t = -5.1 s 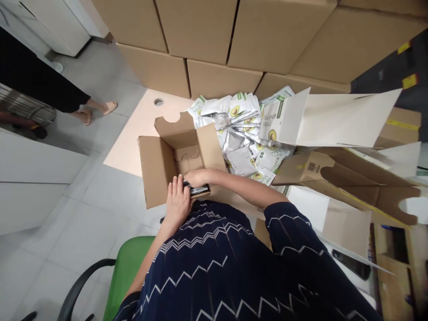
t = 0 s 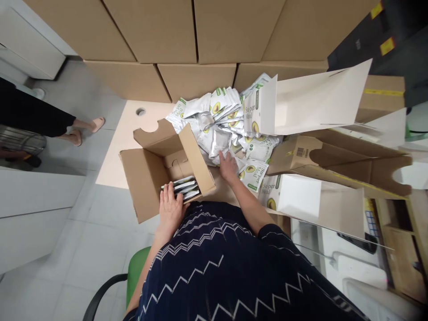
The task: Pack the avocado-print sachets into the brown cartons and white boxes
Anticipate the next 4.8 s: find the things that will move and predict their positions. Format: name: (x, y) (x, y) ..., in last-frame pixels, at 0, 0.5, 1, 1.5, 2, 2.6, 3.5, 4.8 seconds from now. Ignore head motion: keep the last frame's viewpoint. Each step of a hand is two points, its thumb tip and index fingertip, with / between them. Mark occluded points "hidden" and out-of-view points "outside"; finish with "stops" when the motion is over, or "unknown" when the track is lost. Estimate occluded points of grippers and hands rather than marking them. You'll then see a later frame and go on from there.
avocado-print sachet: (235, 162) (232, 140) (152, 161) (171, 175) (177, 181) (182, 178) (182, 178) hidden
silver-backed sachet: (220, 143) (220, 143) (220, 143) (220, 143) (220, 143) (220, 144) (224, 126) (178, 182)
right hand: (222, 165)/(220, 153) (236, 136)/(234, 130) (158, 158)/(154, 157) (176, 173)/(171, 174) (175, 185)/(180, 184) (216, 147)/(219, 134) (235, 141)/(233, 131) (177, 180)/(180, 181)

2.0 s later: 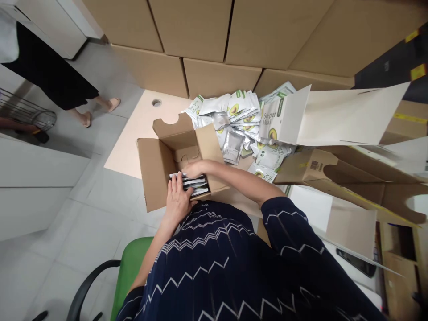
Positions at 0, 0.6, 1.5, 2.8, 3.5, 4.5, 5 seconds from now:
silver-backed sachet: (233, 146) (234, 145) (245, 127) (188, 176) (193, 181) stops
left hand: (194, 202)/(191, 193) (194, 200)/(191, 192) (194, 200)/(191, 192) (195, 202)/(193, 191) (182, 183)/(183, 171) (187, 184)/(190, 179) (184, 185)/(189, 179)
right hand: (185, 179)/(189, 179) (229, 148)/(234, 135) (254, 144)/(252, 133) (187, 174)/(189, 175) (192, 182)/(191, 181) (189, 178)/(190, 179) (216, 124)/(213, 124)

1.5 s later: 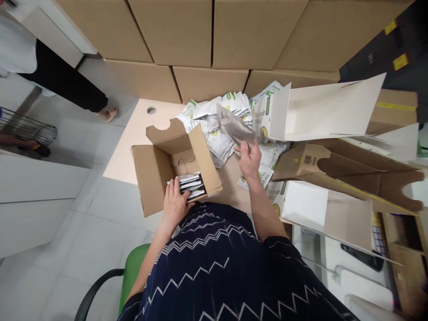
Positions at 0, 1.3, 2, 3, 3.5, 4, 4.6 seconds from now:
silver-backed sachet: (235, 128) (185, 179) (189, 184) (193, 183) (192, 182) hidden hidden
avocado-print sachet: hidden (215, 144) (215, 144) (215, 144) (215, 144) (220, 141) (231, 136)
left hand: (191, 203)/(188, 195) (192, 204)/(190, 194) (178, 187)/(179, 174) (183, 187)/(186, 182) stops
right hand: (245, 144)/(243, 133) (183, 178)/(186, 179) (188, 185)/(188, 185) (186, 181)/(187, 182) (206, 126)/(205, 127) (217, 155)/(218, 142) (243, 144)/(238, 138)

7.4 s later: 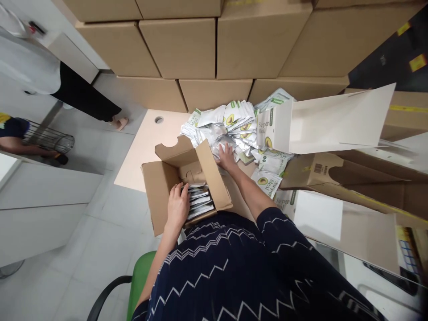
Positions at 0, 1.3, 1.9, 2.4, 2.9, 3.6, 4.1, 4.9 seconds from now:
avocado-print sachet: (222, 148) (187, 179) (190, 182) (193, 185) (194, 184) (196, 184) (196, 184) hidden
avocado-print sachet: hidden hidden (225, 157) (225, 157) (225, 157) (223, 158) (226, 157) (175, 168)
right hand: (213, 159)/(220, 145) (184, 183)/(186, 183) (173, 184)/(185, 187) (189, 188)/(192, 188) unknown

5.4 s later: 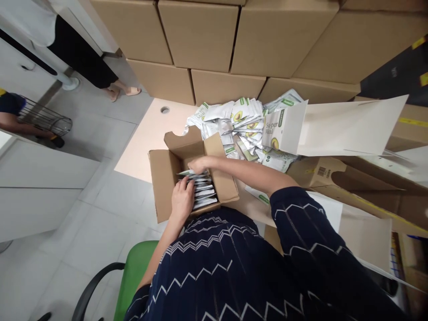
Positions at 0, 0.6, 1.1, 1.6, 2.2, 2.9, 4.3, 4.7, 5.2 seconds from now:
avocado-print sachet: (231, 152) (231, 152) (228, 156) (233, 157) (182, 153) (192, 169) (198, 169) stops
avocado-print sachet: (272, 178) (272, 178) (272, 178) (272, 178) (272, 178) (272, 178) (239, 178) (236, 175) (241, 137)
left hand: (192, 188)/(194, 181) (192, 184)/(188, 171) (193, 184)/(191, 173) stops
right hand: (196, 173)/(195, 173) (187, 175)/(189, 175) (225, 168)/(228, 157) (235, 162)/(228, 155) (187, 154)/(179, 154) (192, 174)/(191, 174) (239, 177)/(243, 170) (237, 176)/(243, 172) (254, 150)/(251, 140)

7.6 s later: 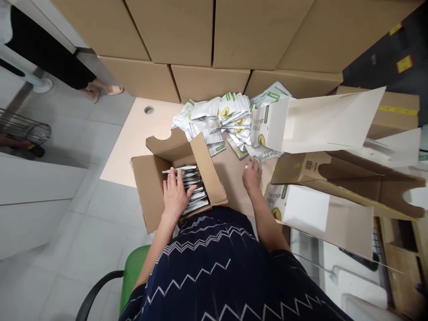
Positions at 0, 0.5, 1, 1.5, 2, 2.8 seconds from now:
avocado-print sachet: (253, 166) (180, 145) (177, 164) (184, 169) (182, 165) (182, 165)
right hand: (250, 168)/(247, 164) (195, 150)/(180, 140) (177, 165)/(174, 166) (175, 172)/(178, 172) (181, 140)/(177, 140) (207, 147)/(205, 138)

